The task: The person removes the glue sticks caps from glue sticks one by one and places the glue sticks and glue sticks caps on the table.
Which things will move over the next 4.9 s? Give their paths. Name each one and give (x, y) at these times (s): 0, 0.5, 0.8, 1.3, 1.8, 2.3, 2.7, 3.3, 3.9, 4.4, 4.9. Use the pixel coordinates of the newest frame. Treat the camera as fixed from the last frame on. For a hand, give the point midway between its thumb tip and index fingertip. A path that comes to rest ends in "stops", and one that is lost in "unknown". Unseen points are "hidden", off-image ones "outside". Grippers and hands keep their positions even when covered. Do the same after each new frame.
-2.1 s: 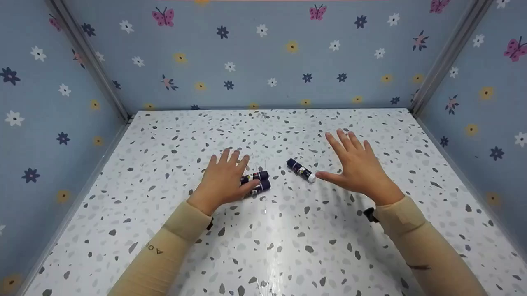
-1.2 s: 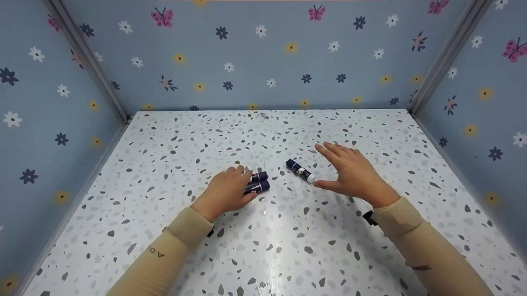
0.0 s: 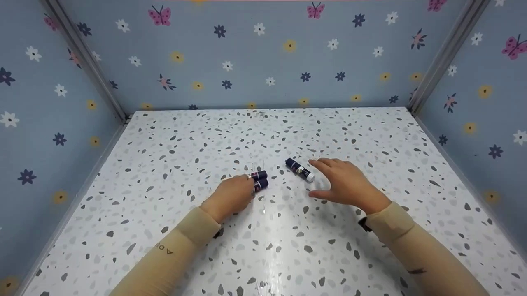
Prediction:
navy and white glue stick: (255, 187) (257, 187) (257, 189) (262, 184) (266, 180) (272, 181) (276, 183) (282, 186) stops
navy glue stick cap: (263, 183) (264, 184) (264, 186) (272, 182) (276, 178) (282, 181) (286, 182) (293, 185) stops
left hand: (245, 187) (242, 191) (243, 192) (249, 185) (256, 178) (260, 180) (264, 181) (271, 183) stops
right hand: (303, 173) (302, 174) (302, 173) (299, 172) (296, 171) (291, 173) (287, 176) (284, 181) (286, 186) stops

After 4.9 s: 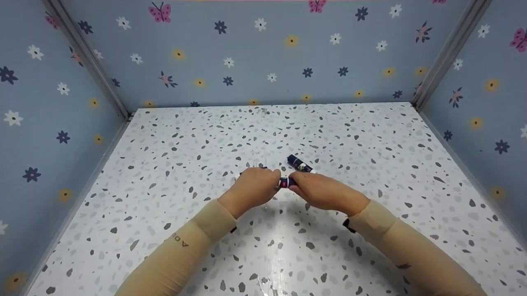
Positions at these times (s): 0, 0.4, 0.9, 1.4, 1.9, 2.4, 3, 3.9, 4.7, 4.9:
navy and white glue stick: (282, 183) (282, 182) (254, 172) (258, 171) (261, 171) (264, 172) (266, 169) (266, 161) stops
navy glue stick cap: (291, 182) (291, 181) (311, 173) (309, 174) (308, 176) (306, 182) (304, 196) (303, 205) stops
left hand: (270, 180) (270, 181) (244, 173) (248, 172) (255, 173) (261, 175) (265, 172) (265, 159) stops
right hand: (286, 184) (285, 184) (307, 177) (305, 177) (302, 177) (300, 181) (299, 195) (299, 206) stops

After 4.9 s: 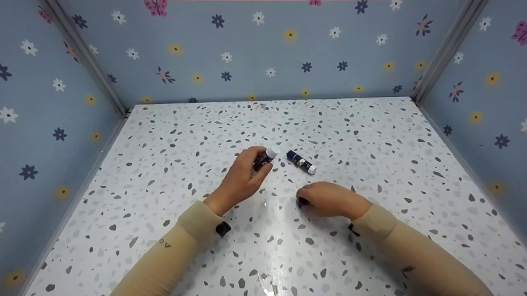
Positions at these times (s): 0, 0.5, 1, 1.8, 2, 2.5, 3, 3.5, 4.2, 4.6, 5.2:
navy and white glue stick: (264, 159) (267, 165) (271, 173) (271, 184) (270, 185) (269, 190) (268, 193) stops
left hand: (264, 154) (268, 163) (270, 173) (269, 185) (268, 187) (266, 192) (265, 193) (265, 194) (256, 178) (251, 170) (247, 168)
right hand: (297, 203) (297, 203) (296, 198) (295, 193) (296, 192) (296, 191) (297, 187) (298, 183) (296, 177) (294, 175) (290, 171)

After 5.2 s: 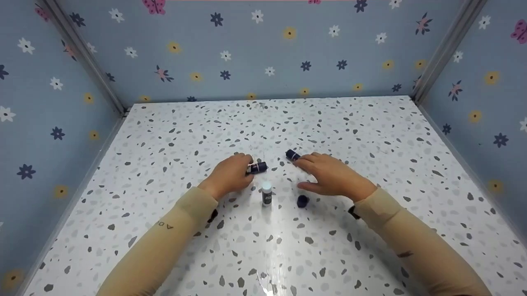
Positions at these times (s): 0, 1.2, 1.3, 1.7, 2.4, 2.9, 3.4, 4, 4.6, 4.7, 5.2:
navy and white glue stick: (252, 169) (253, 164) (253, 162) (256, 153) (261, 145) (271, 146) (283, 152) stops
navy glue stick cap: (262, 167) (260, 161) (261, 159) (263, 150) (269, 142) (281, 143) (293, 150) stops
left hand: (247, 167) (242, 163) (243, 162) (247, 150) (254, 146) (263, 145) (275, 148) (274, 151) stops
right hand: (289, 170) (286, 168) (286, 167) (289, 163) (288, 153) (286, 145) (283, 146) (285, 152) stops

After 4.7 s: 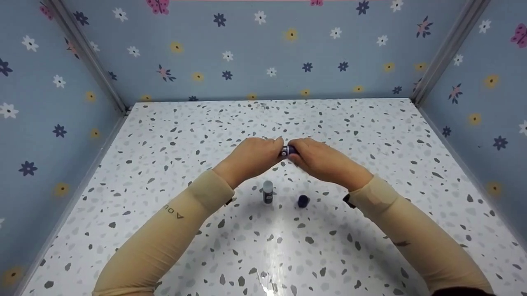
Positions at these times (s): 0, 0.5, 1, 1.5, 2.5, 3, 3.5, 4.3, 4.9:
navy and white glue stick: (284, 151) (282, 153) (281, 154) (247, 140) (254, 141) stops
navy glue stick cap: (292, 150) (292, 151) (292, 153) (316, 146) (306, 160) (302, 173) (301, 179) stops
left hand: (275, 149) (274, 152) (273, 157) (241, 146) (252, 147) (253, 143) (253, 142) stops
right hand: (284, 151) (285, 152) (285, 153) (309, 148) (299, 157) (295, 171) (296, 177) stops

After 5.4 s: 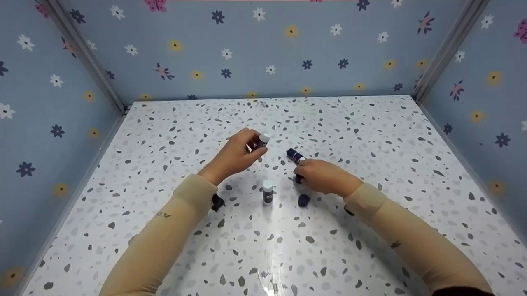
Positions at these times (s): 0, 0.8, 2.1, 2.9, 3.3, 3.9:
navy and white glue stick: (261, 143) (267, 161) (268, 166) stops
left hand: (260, 143) (265, 162) (265, 166) stops
right hand: (294, 176) (294, 176) (292, 176) (294, 160) (296, 157) (291, 153)

